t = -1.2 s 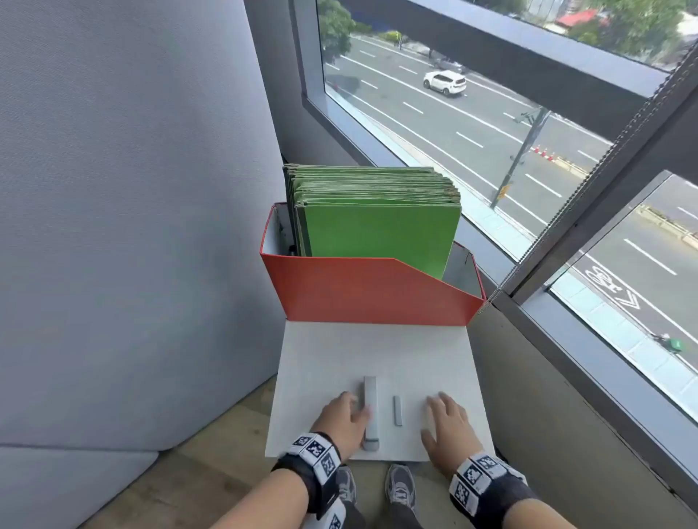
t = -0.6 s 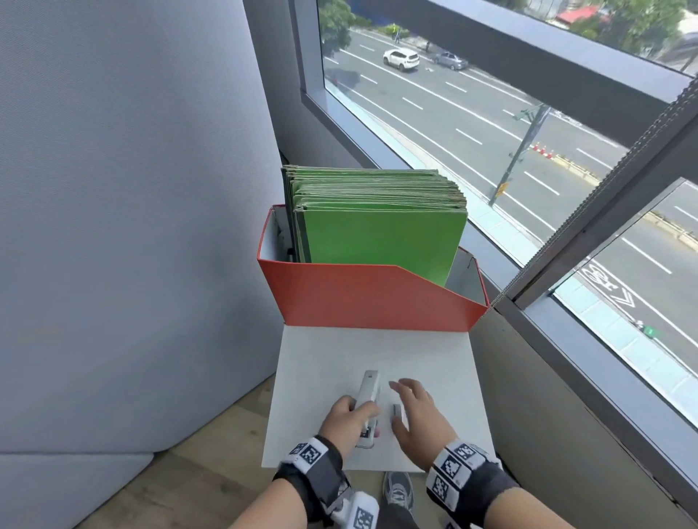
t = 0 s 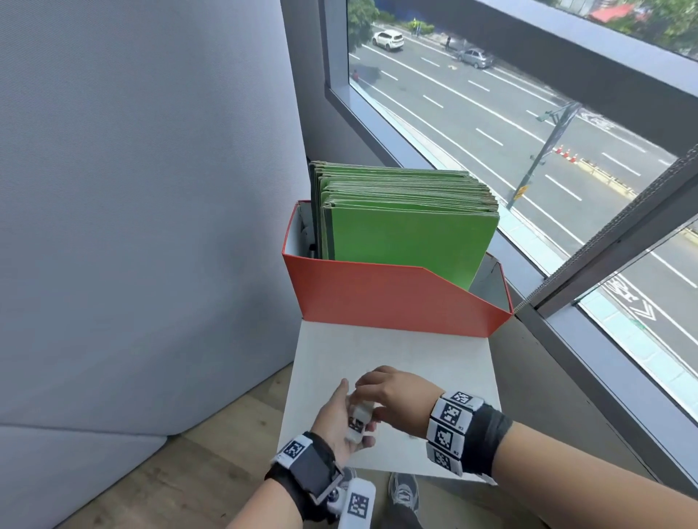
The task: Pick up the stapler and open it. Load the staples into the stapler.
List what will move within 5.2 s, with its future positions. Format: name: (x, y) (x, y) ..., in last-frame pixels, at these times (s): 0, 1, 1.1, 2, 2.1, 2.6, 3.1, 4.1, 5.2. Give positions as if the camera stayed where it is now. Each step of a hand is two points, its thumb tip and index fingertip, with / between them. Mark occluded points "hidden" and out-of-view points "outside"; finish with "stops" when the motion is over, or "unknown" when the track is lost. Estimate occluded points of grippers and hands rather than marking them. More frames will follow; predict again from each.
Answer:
light grey stapler: (359, 419) (388, 379) (389, 379) (381, 386) (379, 386) (368, 388) (381, 380) (379, 378) (388, 375)
strip of staples: (414, 420) (414, 420) (414, 420) (414, 420) (414, 420) (410, 414) (393, 408) (394, 407) (397, 393)
left hand: (350, 385)/(372, 398) (375, 379)/(403, 400) (376, 383)/(403, 400) (376, 369)/(390, 378) (374, 369)/(388, 378) (364, 374)/(375, 381) (378, 369)/(386, 373) (377, 367)/(384, 368) (384, 363)/(394, 362)
right hand: (371, 409)/(351, 398) (393, 322)/(382, 322) (396, 317)/(386, 324) (410, 379)/(416, 382) (411, 403)/(422, 398) (412, 412)/(417, 408) (393, 413)/(391, 406) (393, 407)/(391, 410) (397, 390)/(402, 387)

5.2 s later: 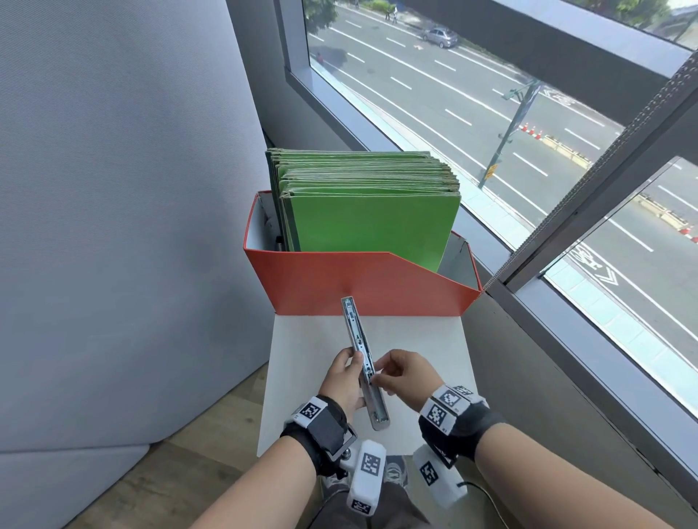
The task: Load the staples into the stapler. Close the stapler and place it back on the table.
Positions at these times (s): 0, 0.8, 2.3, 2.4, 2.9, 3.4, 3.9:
light grey stapler: (364, 363) (377, 384) (364, 384) (365, 385) (344, 369) (302, 338) (299, 328)
left hand: (360, 351)/(369, 350) (372, 370)/(385, 373) (374, 365)/(382, 381) (374, 368)/(381, 384) (360, 364)/(345, 367) (309, 343)/(295, 341) (307, 336)/(290, 329)
right hand: (374, 377)/(378, 373) (384, 317)/(379, 316) (369, 413)/(368, 411) (368, 412)/(368, 414) (400, 409)/(396, 373) (433, 421)/(436, 392) (425, 464)/(434, 401)

